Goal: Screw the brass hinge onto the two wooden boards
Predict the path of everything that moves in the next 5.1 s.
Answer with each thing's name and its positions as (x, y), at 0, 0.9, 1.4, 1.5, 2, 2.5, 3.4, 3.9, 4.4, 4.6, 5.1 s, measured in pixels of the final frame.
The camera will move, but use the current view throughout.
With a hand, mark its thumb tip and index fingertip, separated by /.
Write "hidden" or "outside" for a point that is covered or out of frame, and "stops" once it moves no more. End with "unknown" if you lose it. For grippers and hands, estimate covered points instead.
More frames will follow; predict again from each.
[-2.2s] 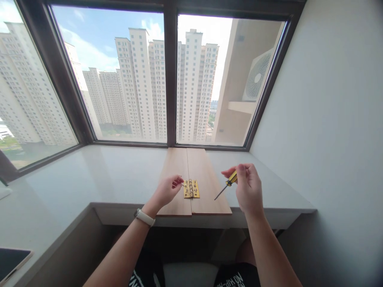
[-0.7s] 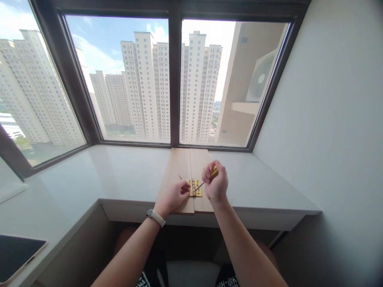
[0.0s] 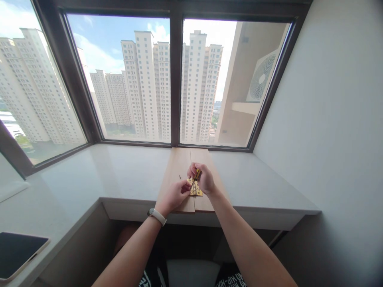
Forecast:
right hand: (196, 166)/(196, 174) (190, 166)/(198, 169) (195, 168)/(191, 169) (193, 168)/(195, 171) (195, 169)/(190, 168) (192, 168)/(200, 170) (193, 168)/(199, 169) (193, 169)/(194, 166) (196, 169)/(199, 170) (193, 166)/(203, 171) (198, 168)/(193, 168)

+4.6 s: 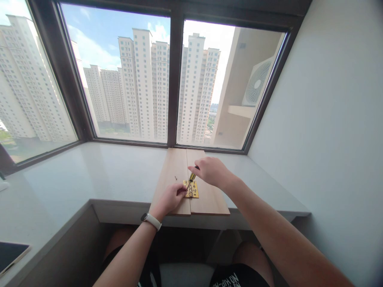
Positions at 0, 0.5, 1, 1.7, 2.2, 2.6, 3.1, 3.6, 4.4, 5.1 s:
right hand: (190, 168)/(201, 173) (195, 169)/(190, 170) (190, 166)/(199, 171) (191, 168)/(197, 171) (195, 171)/(191, 168) (193, 169)/(197, 171) (190, 172)/(195, 167) (195, 169)/(190, 169) (189, 169)/(195, 169) (193, 170)/(196, 172)

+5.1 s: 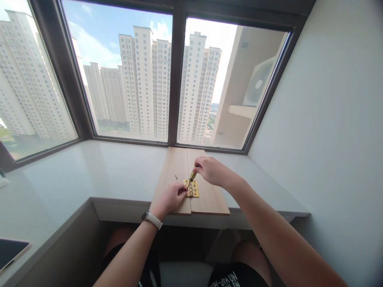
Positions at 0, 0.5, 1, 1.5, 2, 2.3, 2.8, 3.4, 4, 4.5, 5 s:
right hand: (194, 169)/(197, 171) (188, 169)/(197, 172) (196, 170)/(192, 171) (192, 165)/(200, 171) (197, 169)/(192, 169) (194, 168)/(194, 169) (190, 165)/(198, 171) (194, 171)/(193, 171) (190, 167)/(199, 171) (193, 170)/(189, 168) (189, 169)/(195, 171)

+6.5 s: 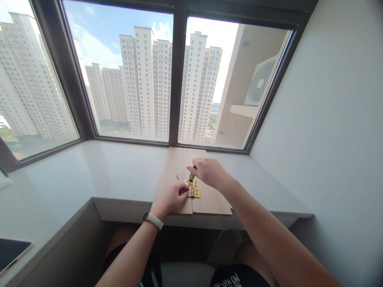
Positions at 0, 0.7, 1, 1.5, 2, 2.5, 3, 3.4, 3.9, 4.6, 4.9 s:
yellow and black screwdriver: (191, 178) (191, 177) (191, 177) (191, 177) (191, 177) (190, 176) (191, 176) (192, 176) (192, 175) (214, 177) (223, 187)
left hand: (189, 192)/(190, 194) (189, 192)/(189, 195) (189, 192)/(189, 194) (189, 192)/(190, 194) (189, 192)/(189, 194) (188, 192)/(189, 194) (190, 192)/(190, 194) (190, 192)/(190, 194) (190, 192)/(189, 195) (184, 190)/(187, 186) (178, 186)/(179, 178)
right hand: (189, 167)/(197, 170) (194, 169)/(190, 171) (191, 170)/(193, 171) (189, 168)/(196, 170) (188, 165)/(197, 172) (195, 171)/(189, 169) (192, 170)/(191, 170) (191, 167)/(193, 168) (187, 167)/(195, 171) (220, 163)/(214, 167) (229, 172)/(223, 182)

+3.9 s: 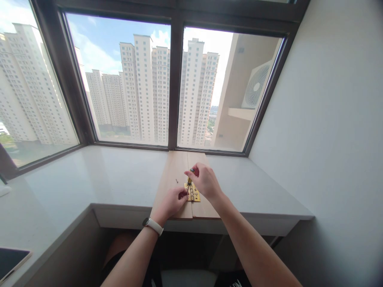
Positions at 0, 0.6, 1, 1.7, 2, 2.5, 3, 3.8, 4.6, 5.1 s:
yellow and black screwdriver: (190, 179) (213, 180) (221, 191) (220, 192) (223, 192) (225, 193) (224, 189) (213, 183) (212, 182) (209, 180)
small metal screw: (177, 181) (177, 181) (177, 181) (178, 181) (191, 181) hidden hidden (201, 194) stops
left hand: (189, 196)/(188, 199) (183, 194)/(186, 190) (177, 191)/(178, 182) (176, 182)/(178, 184) (189, 181)/(190, 182) (200, 195)/(201, 194) (199, 195)/(201, 197) (198, 196)/(201, 194) (198, 197)/(201, 195) (198, 197)/(200, 197)
right hand: (186, 171)/(194, 175) (218, 166)/(212, 170) (227, 175)/(221, 186) (224, 177)/(219, 189) (227, 178)/(221, 189) (230, 178)/(224, 189) (229, 175)/(223, 186) (222, 169)/(215, 179) (220, 169)/(214, 179) (211, 167)/(211, 178)

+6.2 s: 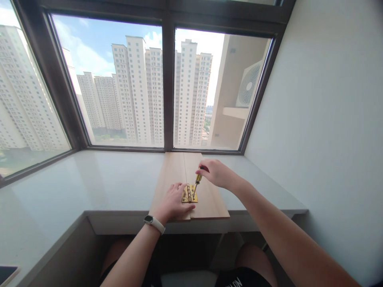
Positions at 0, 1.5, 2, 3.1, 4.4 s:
right hand: (197, 171)/(202, 174) (196, 174)/(200, 173) (198, 170)/(194, 170) (197, 171)/(199, 171) (203, 169)/(196, 170)

